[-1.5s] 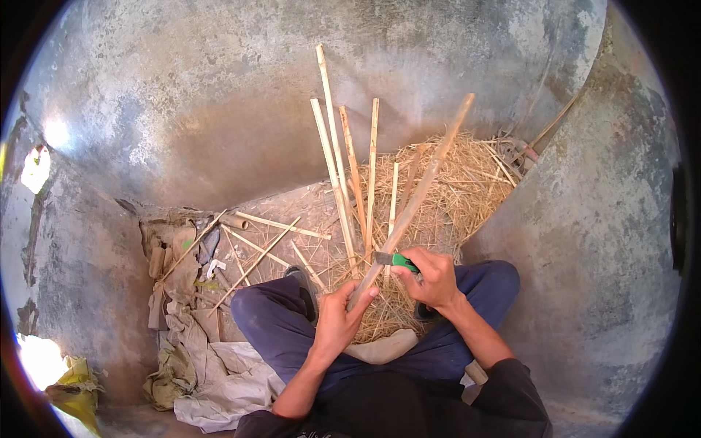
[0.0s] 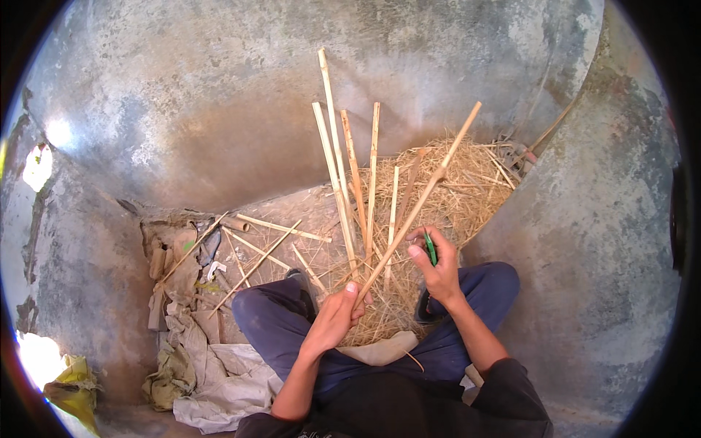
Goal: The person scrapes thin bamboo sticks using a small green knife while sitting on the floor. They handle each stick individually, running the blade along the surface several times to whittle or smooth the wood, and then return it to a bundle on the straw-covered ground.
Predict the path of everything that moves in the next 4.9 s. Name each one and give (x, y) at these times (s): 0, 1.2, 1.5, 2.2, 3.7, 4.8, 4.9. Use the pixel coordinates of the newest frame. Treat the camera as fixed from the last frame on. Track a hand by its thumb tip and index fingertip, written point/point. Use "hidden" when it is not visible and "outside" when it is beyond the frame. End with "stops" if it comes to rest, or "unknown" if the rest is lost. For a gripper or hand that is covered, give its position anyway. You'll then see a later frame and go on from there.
small green knife: (430, 249) (416, 258) (412, 262) (393, 267) (407, 187) (405, 206) (407, 206)
flat bamboo strip: (418, 205) (420, 203) (413, 202) (412, 205) (363, 111) (392, 210) (386, 213)
left hand: (355, 285)/(365, 305) (373, 282)/(363, 274) (368, 279)/(361, 270) (372, 281)/(363, 271) (378, 213)/(382, 202) (358, 232)/(347, 212) (362, 240)/(351, 225)
right hand: (410, 247)/(411, 241) (387, 265)/(389, 257) (393, 267)/(395, 258) (387, 273)/(396, 263) (383, 194)/(379, 179) (411, 211)/(402, 201) (410, 211)/(401, 199)

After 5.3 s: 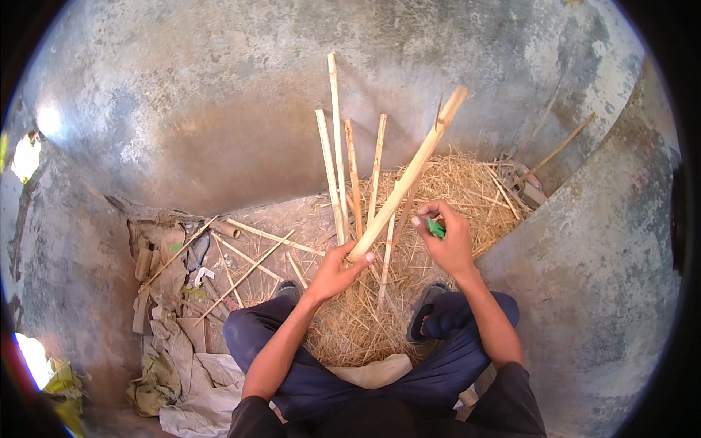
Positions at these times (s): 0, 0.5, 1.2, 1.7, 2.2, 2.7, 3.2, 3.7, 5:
small green knife: (435, 228) (437, 224) (418, 239) (427, 232) (437, 225) (429, 230) (390, 251) (386, 255) (449, 193)
flat bamboo strip: (405, 181) (421, 185) (396, 223) (400, 220) (391, 234) (395, 236) (377, 231) (376, 228) (388, 247)
left hand: (372, 256)/(368, 252) (393, 279)/(391, 253) (385, 267)/(391, 258) (385, 268)/(388, 256) (386, 270)/(391, 259) (385, 269)/(388, 272) (383, 265)/(379, 263) (378, 258)/(376, 259) (387, 270)/(382, 276)
right hand: (414, 225)/(420, 205) (411, 223)/(409, 218) (396, 238)/(398, 235) (405, 233)/(406, 231) (416, 219)/(418, 217) (404, 229)/(401, 226) (385, 257)/(389, 246) (383, 260)/(387, 251) (438, 190)/(445, 189)

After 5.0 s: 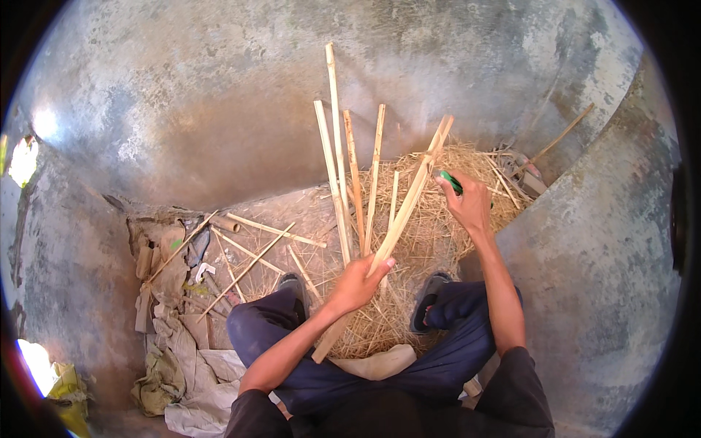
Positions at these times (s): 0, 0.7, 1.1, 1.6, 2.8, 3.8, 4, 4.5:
small green knife: (450, 182) (456, 189) (452, 198) (441, 221) (453, 195) (454, 218) (452, 222) (461, 201)
flat bamboo strip: (391, 237) (402, 218) (400, 217) (387, 199) (390, 224) (373, 233) (367, 236) (350, 215)
left hand: (390, 259)/(385, 266) (393, 264)/(384, 253) (385, 251)/(381, 250) (372, 240)/(365, 244) (375, 245)/(364, 245) (362, 249)/(352, 244) (356, 250)/(346, 243) (340, 234)/(329, 235)
right hand: (440, 179)/(446, 178) (444, 185)/(447, 186) (440, 193)/(439, 193) (430, 226)/(433, 223) (438, 198)/(440, 214) (444, 224)/(441, 229) (441, 232)/(440, 239) (442, 208)/(436, 211)

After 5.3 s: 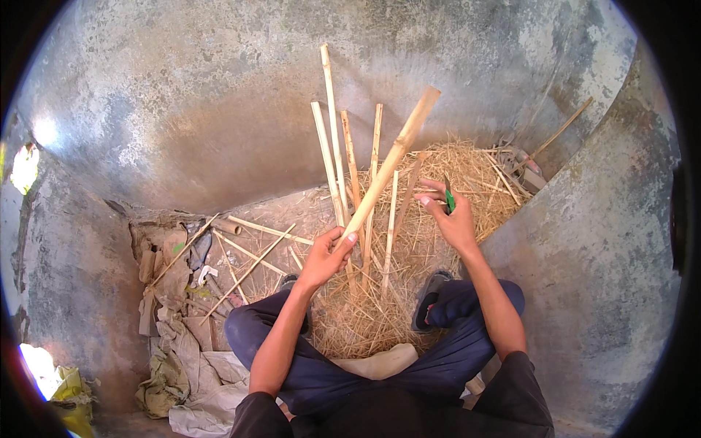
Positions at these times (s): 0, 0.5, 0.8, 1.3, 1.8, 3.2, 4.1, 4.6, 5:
small green knife: (449, 198) (443, 204) (444, 207) (440, 207) (428, 212) (443, 204) (434, 218) (404, 244) (415, 225)
flat bamboo strip: (372, 194) (399, 218) (397, 218) (397, 221) (397, 222) (399, 229) (349, 237) (327, 232) (372, 163)
left hand: (356, 235)/(356, 244) (382, 256)/(375, 255) (383, 256)/(383, 258) (384, 257)/(391, 267) (382, 253)/(398, 267) (377, 245)/(394, 269) (351, 244)/(352, 229) (346, 244)/(352, 225) (371, 245)/(359, 222)
right hand: (424, 199)/(422, 184) (413, 207)/(414, 202) (412, 212)/(413, 207) (411, 211)/(411, 209) (408, 208)/(408, 210) (415, 209)/(414, 209) (414, 218)/(417, 205) (402, 248)/(403, 242) (395, 228)/(393, 227)

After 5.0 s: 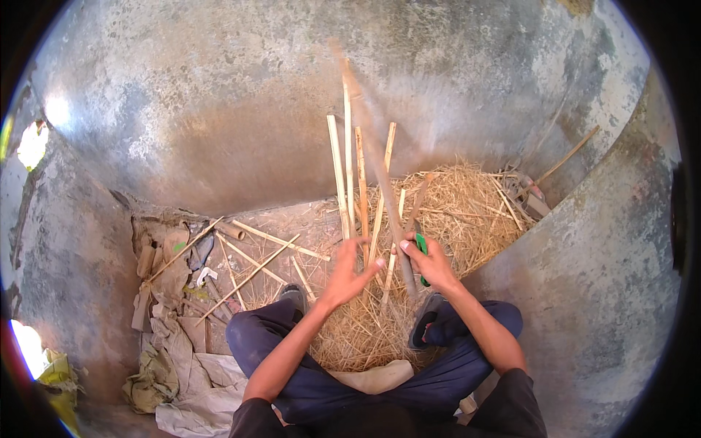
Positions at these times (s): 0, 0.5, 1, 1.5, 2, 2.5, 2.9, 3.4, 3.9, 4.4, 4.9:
flat bamboo strip: (383, 181) (426, 178) (442, 181) (429, 176) (430, 182) (427, 179) (424, 173) (427, 178) (431, 179) (440, 179) (379, 181)
left hand: (377, 261)/(367, 238) (393, 279)/(398, 278) (394, 270)/(394, 269) (389, 266)/(386, 274) (384, 261)/(378, 274) (384, 256)/(379, 278) (384, 256)/(379, 279) (382, 261)/(379, 279) (383, 265)/(380, 281) (385, 265)/(378, 282) (367, 252)/(368, 267)
right hand: (402, 246)/(400, 245) (403, 244)/(403, 242) (409, 239)/(413, 235) (407, 253)/(410, 243) (409, 247)/(414, 238) (412, 240)/(419, 230) (411, 240)/(418, 230) (407, 246)/(415, 241) (412, 252)/(414, 240) (413, 253)/(413, 242) (410, 239)/(419, 223)

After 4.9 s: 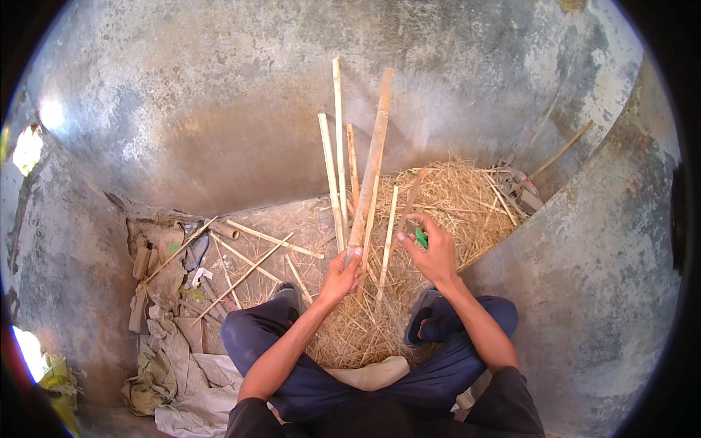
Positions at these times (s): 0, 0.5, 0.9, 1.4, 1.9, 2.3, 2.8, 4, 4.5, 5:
small green knife: (421, 237) (415, 235) (413, 237) (402, 243) (407, 240) (431, 231) (425, 233) (406, 248) (402, 253) (401, 254)
flat bamboo strip: (370, 177) (427, 185) (426, 188) (425, 195) (428, 196) (429, 195) (420, 185) (431, 216) (436, 233) (438, 234)
left hand: (359, 249)/(361, 264) (380, 268)/(375, 270) (379, 267)/(373, 268) (380, 269)/(373, 271) (378, 267)/(373, 271) (376, 263)/(375, 270) (369, 257)/(374, 265) (376, 265)/(370, 262) (372, 267)/(366, 261) (371, 265)/(364, 261)
right hand: (402, 235)/(411, 219) (395, 237)/(407, 234) (398, 239)/(404, 237) (398, 251)/(408, 244) (400, 247)/(405, 242) (415, 235)/(414, 235) (409, 234)/(411, 226) (409, 249)/(403, 239) (407, 252)/(402, 245) (405, 253)/(401, 245)

